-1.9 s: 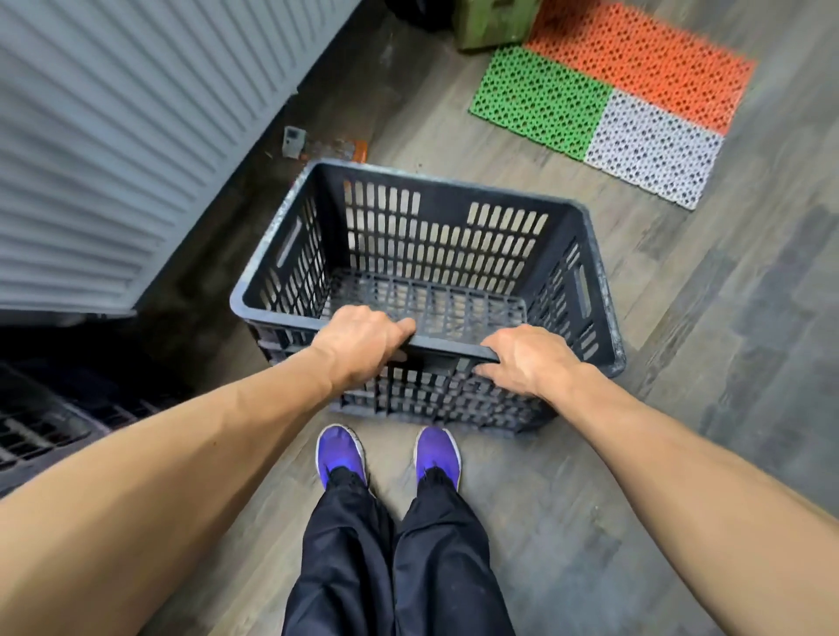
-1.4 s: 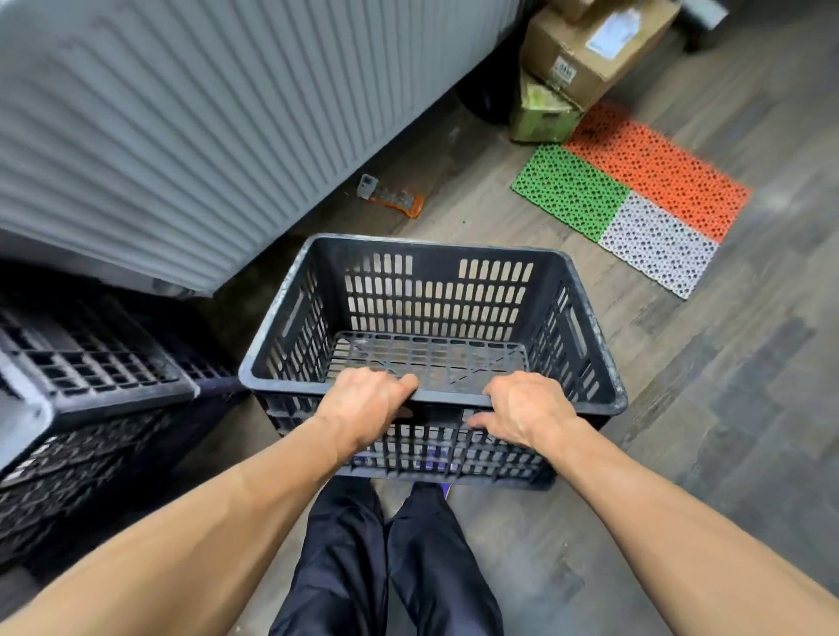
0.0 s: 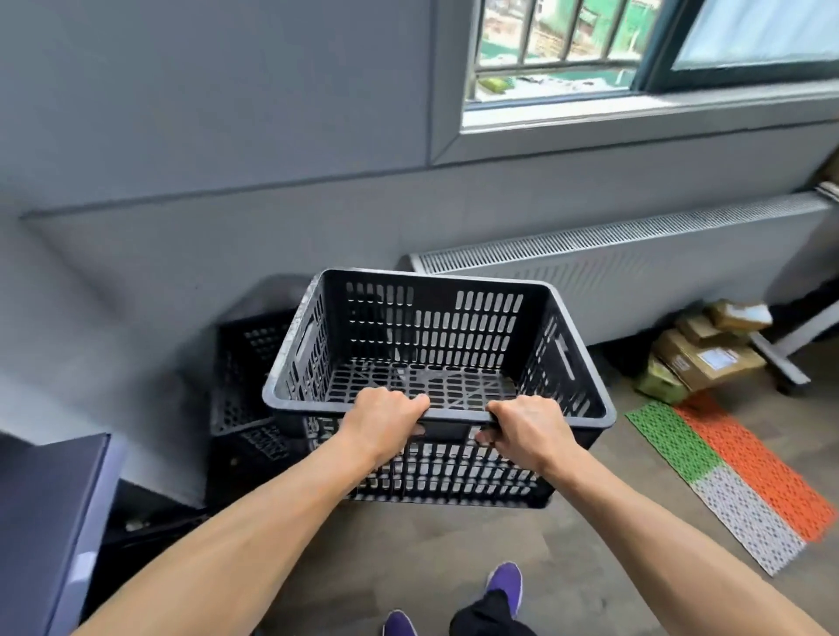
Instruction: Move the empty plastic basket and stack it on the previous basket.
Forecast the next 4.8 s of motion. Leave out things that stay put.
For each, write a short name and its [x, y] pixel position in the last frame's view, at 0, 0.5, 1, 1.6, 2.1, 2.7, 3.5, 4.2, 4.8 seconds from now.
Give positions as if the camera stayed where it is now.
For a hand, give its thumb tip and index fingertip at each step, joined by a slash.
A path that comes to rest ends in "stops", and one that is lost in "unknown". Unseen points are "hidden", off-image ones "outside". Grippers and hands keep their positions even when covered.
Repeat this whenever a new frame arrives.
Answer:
black plastic basket with rounded rim: [439, 380] [346, 354] [306, 310] [286, 292] [282, 299] [286, 306] [287, 304] [277, 306] [269, 304]
left hand: [428, 419]/[414, 409] [339, 395]/[328, 384] [302, 347]/[292, 337] [278, 326]/[267, 323] [276, 355]/[262, 351] [267, 369]/[251, 371] [237, 379]/[239, 380] [214, 366]/[213, 371] [213, 371]/[220, 367]
right hand: [474, 425]/[495, 422] [383, 391]/[403, 378] [346, 341]/[358, 328] [333, 331]/[340, 320] [314, 337]/[330, 330] [326, 351]/[347, 344] [365, 345]/[368, 340] [340, 345]/[350, 340] [339, 344]/[347, 336]

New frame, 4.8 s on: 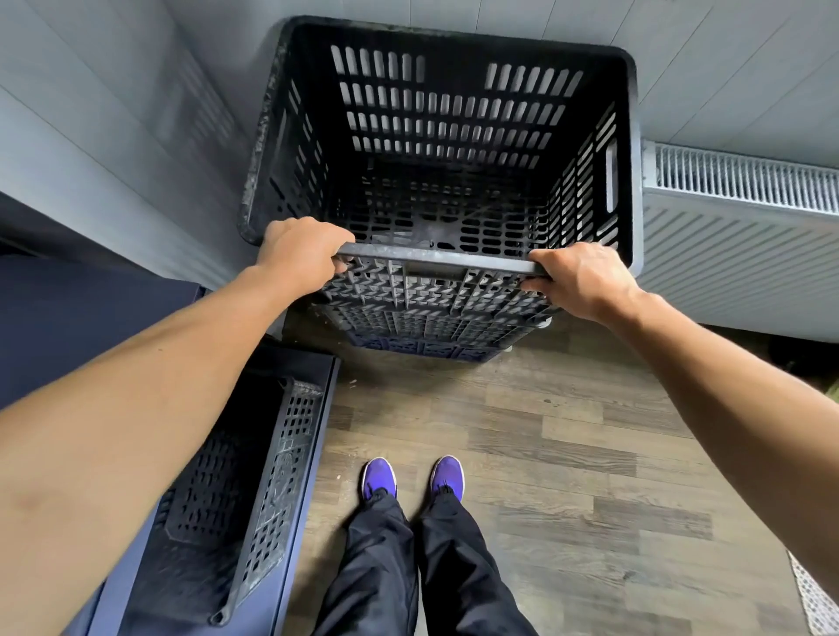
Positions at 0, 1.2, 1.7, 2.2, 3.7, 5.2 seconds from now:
left hand: [339, 254]/[348, 248] [367, 267]/[364, 253] [364, 258]/[362, 248] [369, 276]/[373, 235] [326, 244]/[279, 179] [662, 266]/[628, 207]
right hand: [523, 278]/[536, 268] [517, 277]/[537, 284] [523, 272]/[542, 291] [511, 302]/[524, 246] [439, 269]/[458, 263] [607, 187]/[605, 134]

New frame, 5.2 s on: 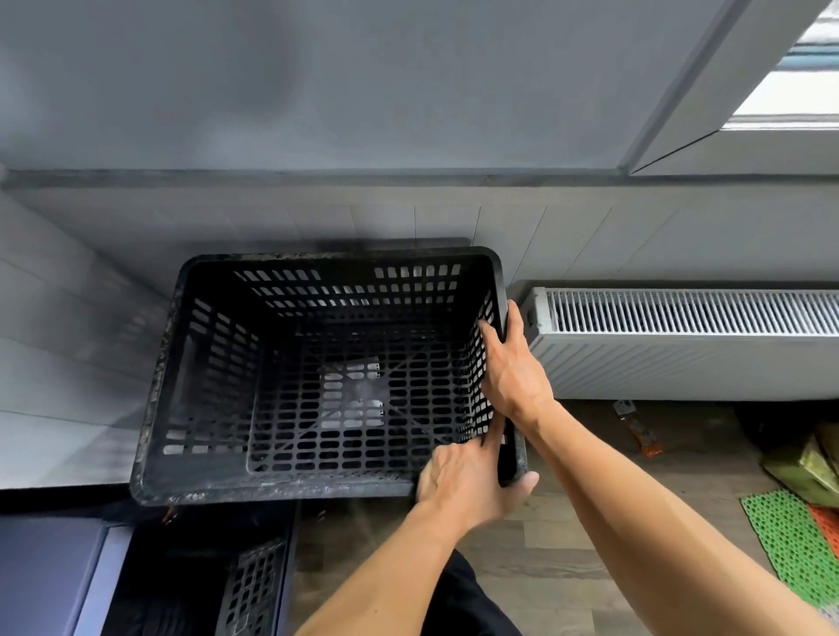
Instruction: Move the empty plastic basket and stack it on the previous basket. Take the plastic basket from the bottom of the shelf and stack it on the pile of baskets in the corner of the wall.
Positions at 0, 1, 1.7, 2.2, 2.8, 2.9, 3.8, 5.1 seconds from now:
black plastic basket with rounded rim: [334, 380] [394, 307] stops
black plastic basket with corner posts and emblem: [216, 590] [216, 590] [216, 590] [216, 590] [216, 590] [216, 590] outside outside
left hand: [534, 470]/[500, 402] outside/[257, 596] outside outside outside outside outside outside
right hand: [491, 364]/[479, 317] [326, 594]/[323, 549] outside outside outside outside outside outside

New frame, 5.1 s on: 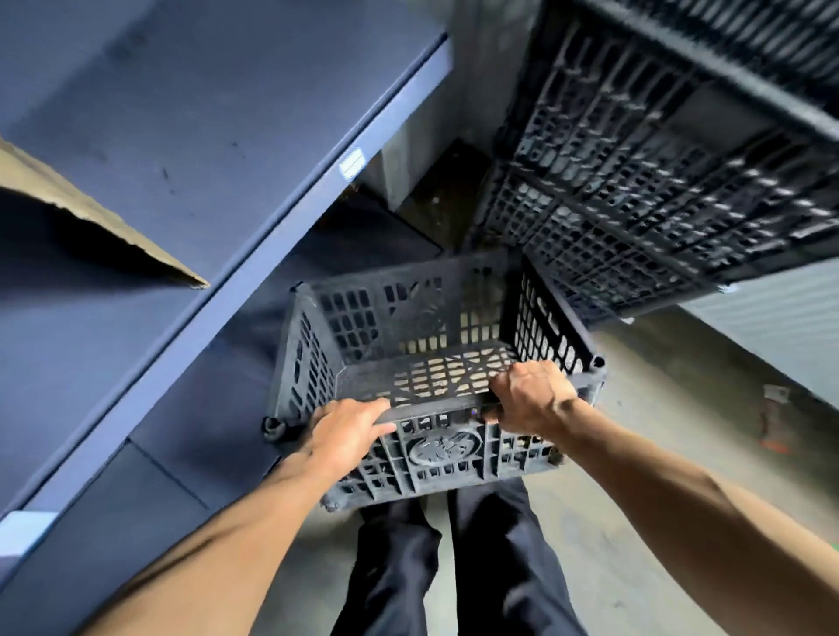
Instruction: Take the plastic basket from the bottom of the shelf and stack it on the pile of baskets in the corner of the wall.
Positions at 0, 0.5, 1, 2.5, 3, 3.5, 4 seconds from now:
black plastic basket with corner posts and emblem: [433, 380] outside hidden hidden hidden hidden hidden
left hand: [394, 419]/[381, 411] [472, 478]/[479, 428] [682, 546]/[693, 526] unknown
right hand: [476, 400]/[510, 395] [641, 515]/[665, 537] outside unknown

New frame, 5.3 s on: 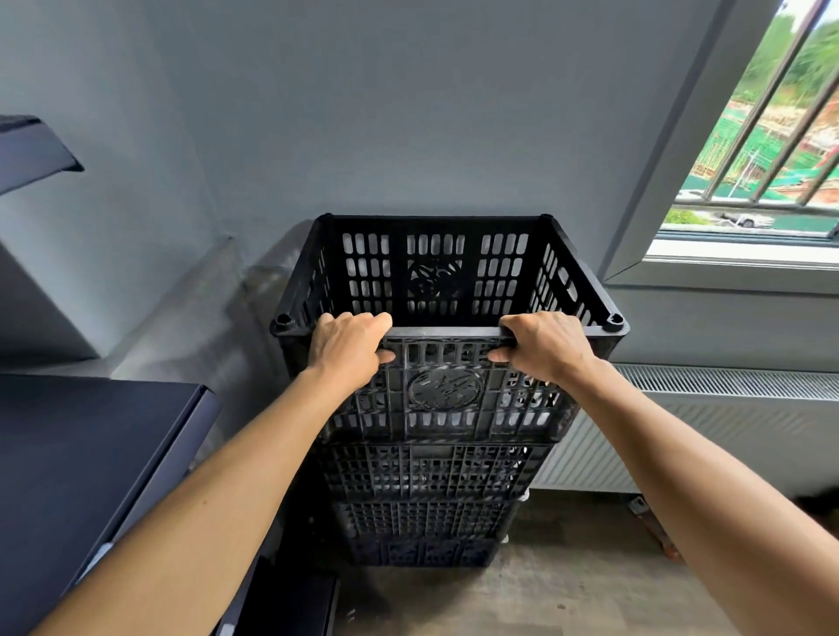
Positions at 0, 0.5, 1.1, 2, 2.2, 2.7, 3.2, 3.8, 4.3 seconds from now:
black plastic basket with corner posts and emblem: [446, 325] [444, 324] [440, 319] [459, 340] stops
left hand: [394, 346]/[379, 333] [387, 340]/[375, 333] [384, 340]/[367, 329] [402, 365]/[384, 359] [402, 363]/[386, 357] [401, 361]/[380, 353] [403, 366]/[386, 356] [403, 364]/[394, 351] [411, 368]/[402, 349]
right hand: [487, 350]/[515, 340] [485, 349]/[513, 341] [478, 346]/[505, 336] [504, 374]/[535, 367] [505, 374]/[535, 367] [502, 367]/[532, 362] [506, 371]/[532, 364] stops

